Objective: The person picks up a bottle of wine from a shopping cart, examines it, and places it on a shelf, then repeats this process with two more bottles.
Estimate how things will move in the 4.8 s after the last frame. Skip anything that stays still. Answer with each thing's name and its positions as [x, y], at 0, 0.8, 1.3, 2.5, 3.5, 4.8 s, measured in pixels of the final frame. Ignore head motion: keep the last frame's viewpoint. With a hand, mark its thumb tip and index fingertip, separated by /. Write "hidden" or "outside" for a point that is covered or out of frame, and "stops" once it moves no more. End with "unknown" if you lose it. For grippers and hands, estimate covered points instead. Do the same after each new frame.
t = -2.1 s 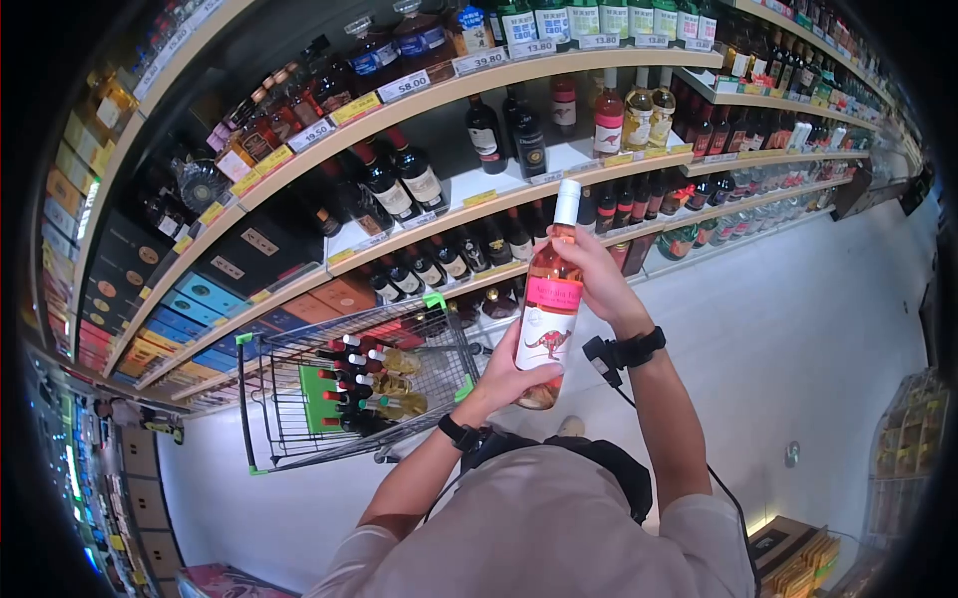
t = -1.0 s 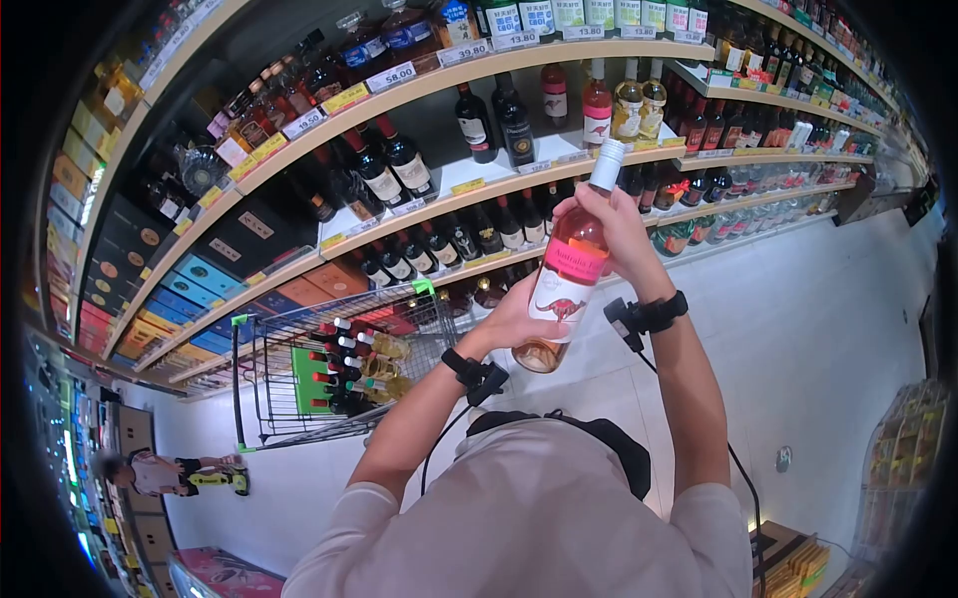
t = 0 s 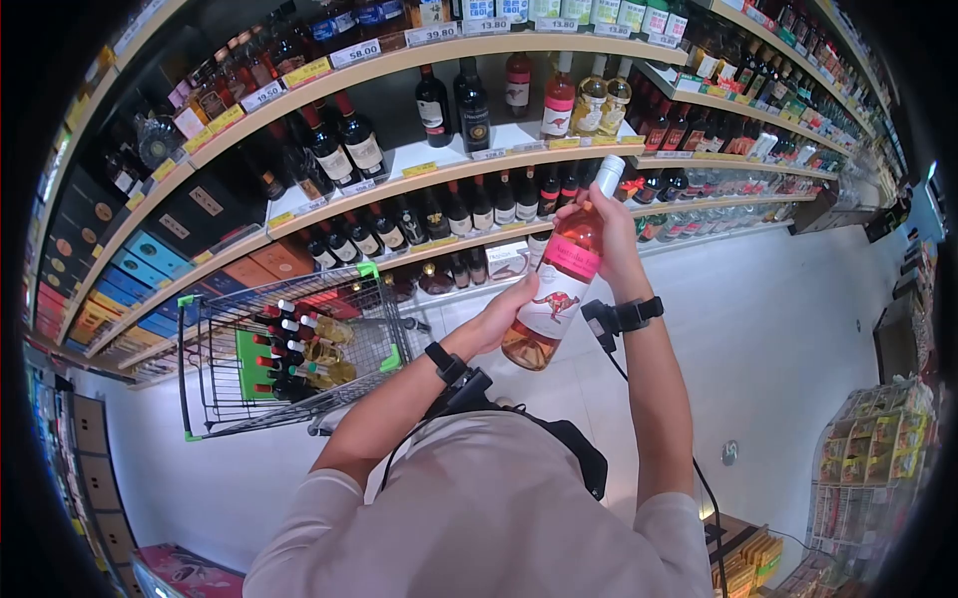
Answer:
rosé wine bottle with pink kangaroo label: [561, 277] [597, 217] [564, 160] [523, 93] [531, 99] [530, 105]
left hand: [538, 276]/[559, 280] [588, 264]/[586, 222] [580, 183]/[559, 144] [544, 103]/[521, 79] [546, 106]/[534, 96] [544, 117]/[523, 92]
right hand: [596, 183]/[581, 200] [604, 163]/[604, 168] [550, 132]/[553, 140] [592, 106]/[590, 101] [557, 98]/[565, 77] [598, 107]/[599, 86]

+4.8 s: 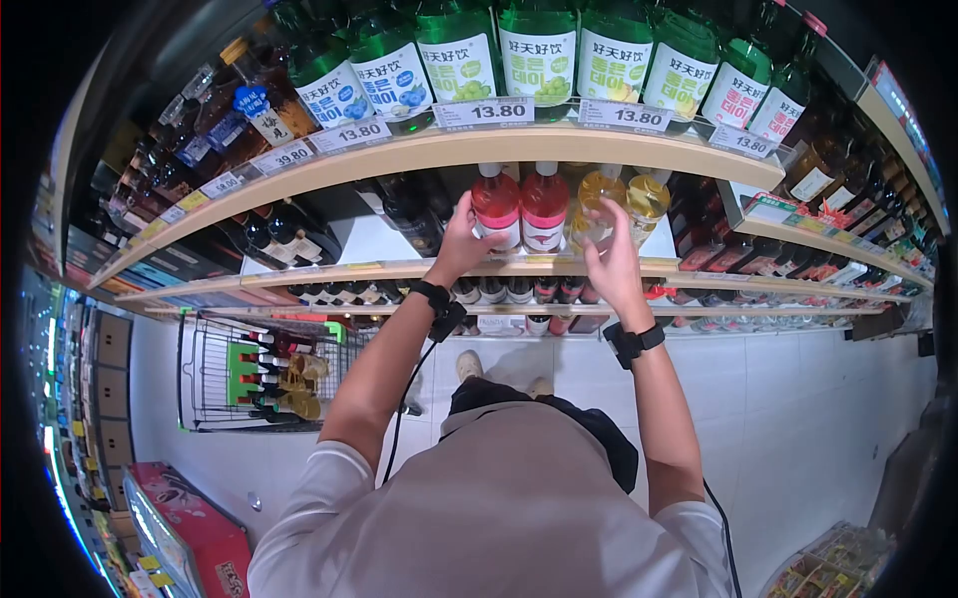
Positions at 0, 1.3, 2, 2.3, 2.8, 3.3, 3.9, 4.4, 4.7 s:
left hand: [508, 236]/[487, 188] [563, 212]/[534, 194] [549, 244]/[531, 203] [484, 304]/[483, 281] [382, 379]/[381, 367] [301, 472]/[289, 457] [280, 495]/[272, 488] [247, 464]/[246, 462] [247, 445]/[247, 445]
right hand: [589, 242]/[604, 201] [583, 208]/[614, 195] [606, 208]/[624, 192] [586, 263]/[582, 256] [505, 303]/[494, 307] [394, 393]/[381, 382] [345, 418]/[341, 410] [307, 388]/[307, 386] [312, 379]/[313, 382]

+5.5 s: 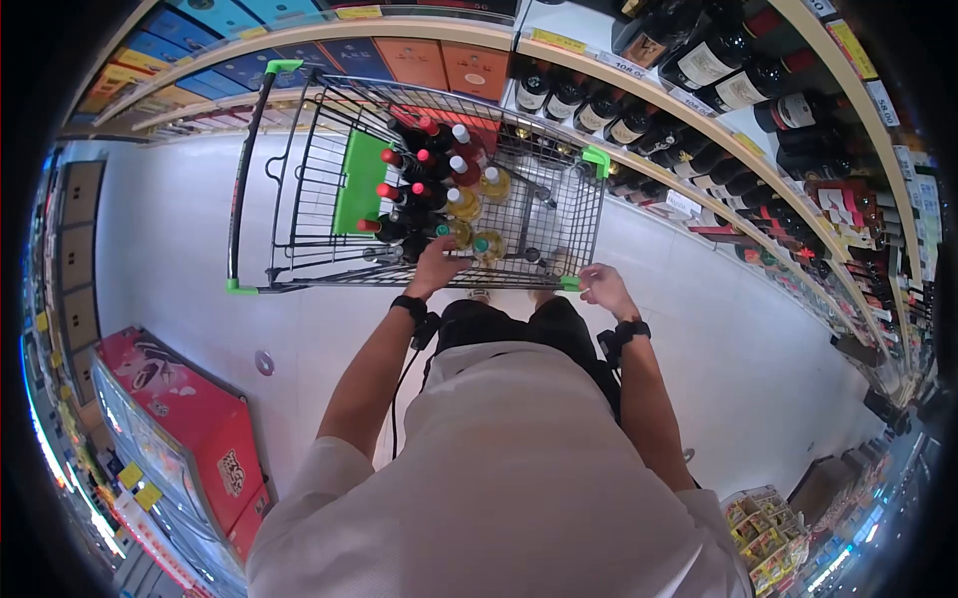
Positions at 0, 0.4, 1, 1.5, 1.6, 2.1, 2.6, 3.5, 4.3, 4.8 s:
white wine bottle with green cap: [486, 247] [489, 245] [496, 242] [524, 208] [525, 203] [589, 110] [546, 36] [624, 69] [620, 42] [548, 25]
left hand: [470, 260]/[457, 242] [493, 255]/[484, 235] [496, 239]/[492, 222] [523, 184]/[523, 129] [533, 160]/[533, 94] [535, 188]/[536, 52] [385, 96]/[543, 85] [347, 213]/[535, 124] [366, 103]/[479, 24] [354, 80]/[514, 52]
right hand: [586, 279]/[580, 276] [583, 291]/[582, 291] [564, 278]/[569, 271] [502, 251]/[518, 178] [502, 253]/[526, 170] [570, 110]/[629, 28] unknown

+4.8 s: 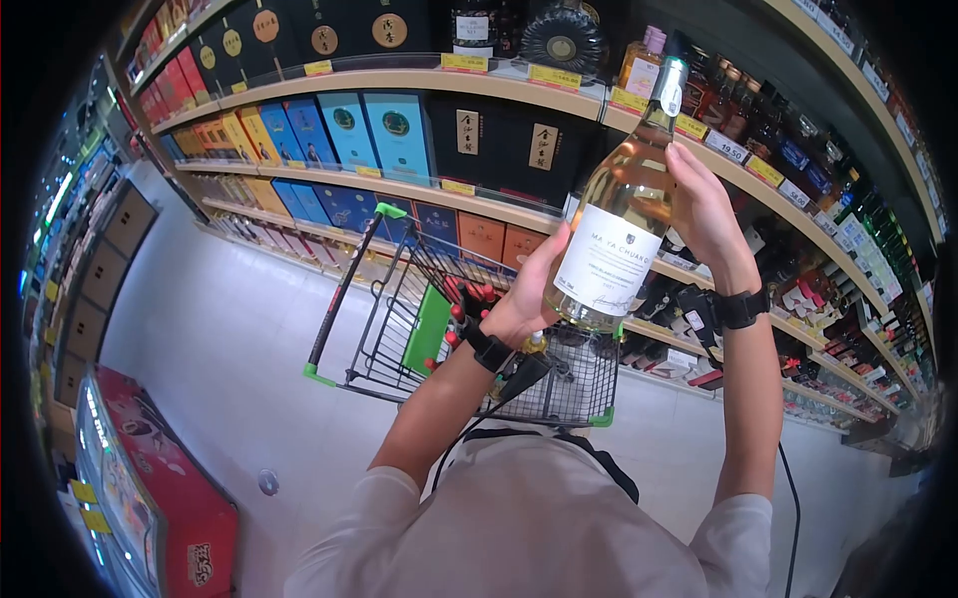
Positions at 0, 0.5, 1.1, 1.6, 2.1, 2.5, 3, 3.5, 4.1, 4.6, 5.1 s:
white wine bottle with green cap: [621, 212] [609, 228] [649, 288] [732, 342] [813, 417] [841, 458] [857, 477] [866, 431] [860, 385] [866, 372] [877, 373]
left hand: [562, 220]/[609, 222] [553, 237]/[603, 238] [590, 281]/[653, 329] [679, 371]/[682, 317] [764, 452]/[773, 426] [814, 445]/[804, 443] [833, 486]/[829, 468] [856, 417]/[852, 444] [848, 383]/[846, 392] [855, 389]/[851, 367] [860, 390]/[862, 361]
right hand: [673, 143]/[640, 141] [654, 152]/[624, 147] [689, 228]/[672, 226] [757, 301]/[755, 305] [840, 391]/[834, 364] [878, 434]/[874, 428] [887, 450]/[887, 429] [887, 398]/[881, 394] [876, 359]/[870, 361] [876, 352]/[874, 354] [886, 361]/[885, 368]

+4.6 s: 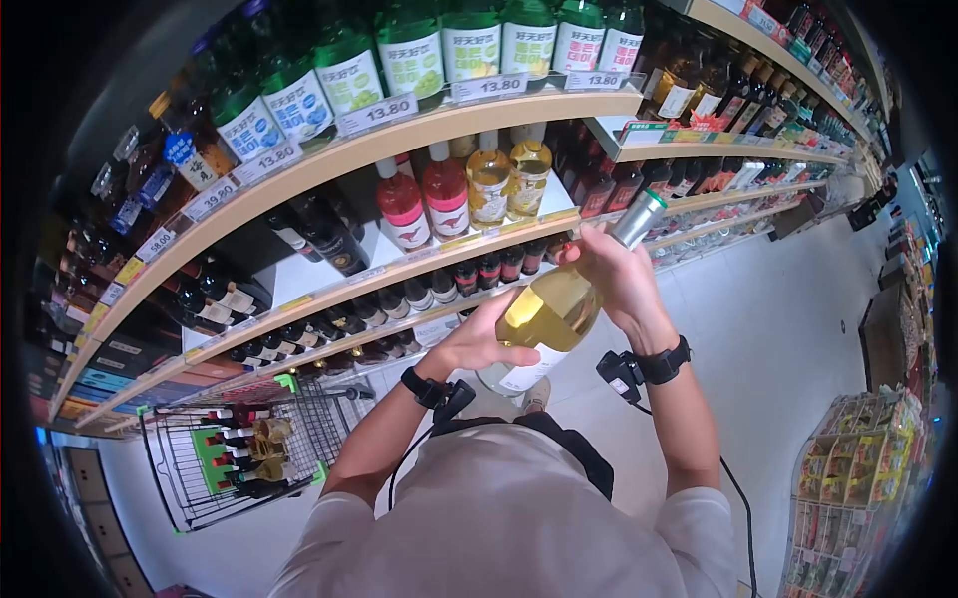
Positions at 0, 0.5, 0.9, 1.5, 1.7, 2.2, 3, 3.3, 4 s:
white wine bottle with green cap: [557, 308] [655, 250] [640, 197] [593, 152] [585, 152] [565, 162] [562, 160] [555, 156] [553, 153]
left hand: [539, 359]/[545, 292] [626, 305]/[616, 235] [585, 224]/[574, 181] [534, 233]/[527, 211] [537, 237]/[531, 216] [546, 232]/[539, 208] [563, 250]/[562, 227] [549, 259]/[548, 233] [543, 262]/[535, 238]
right hand: [586, 232]/[586, 239] [678, 207]/[682, 223] [631, 178]/[637, 190] [574, 141]/[582, 148] [567, 139]/[575, 145] [549, 124]/[556, 117] [559, 186]/[583, 163] [551, 180]/[573, 158] [570, 205]/[576, 188]

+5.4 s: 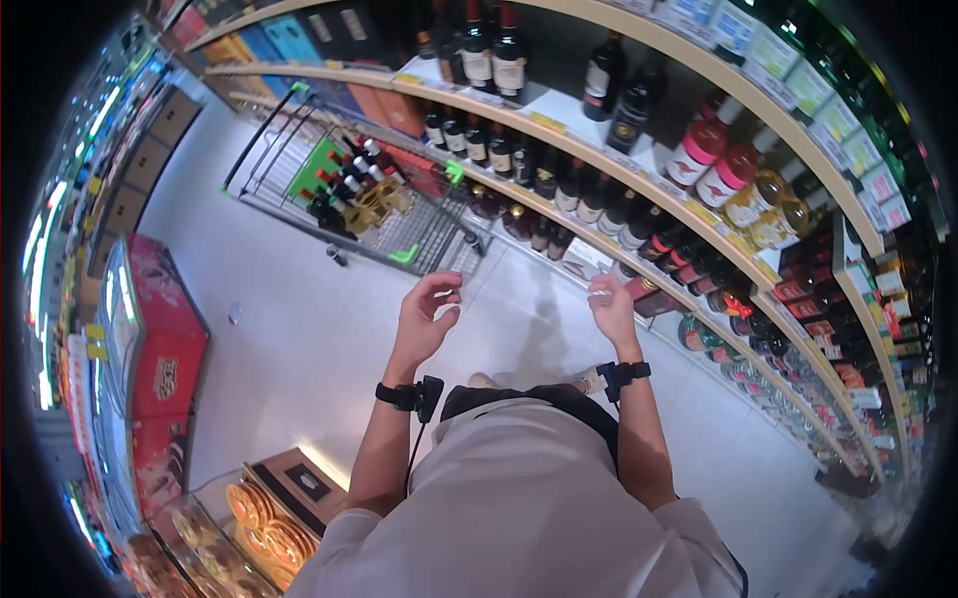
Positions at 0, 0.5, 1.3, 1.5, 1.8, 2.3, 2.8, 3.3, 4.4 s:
white wine bottle with green cap: [356, 218] [356, 218] [356, 218] [356, 218] [356, 218] [356, 218] [354, 216] [340, 211] [293, 104]
left hand: [458, 305]/[458, 282] [337, 348]/[332, 338] [304, 254]/[306, 255] [314, 240]/[313, 237] [316, 216]/[315, 211] [332, 213]/[330, 201] [346, 213]/[349, 205] [332, 208]/[338, 198] [273, 49]/[282, 53]
right hand: [595, 296]/[594, 282] [456, 282]/[451, 281] [391, 211]/[392, 210] [407, 200]/[411, 200] [400, 206]/[405, 203] [361, 233]/[367, 229] [366, 242]/[373, 242] [354, 228]/[360, 227] [277, 135]/[307, 101]

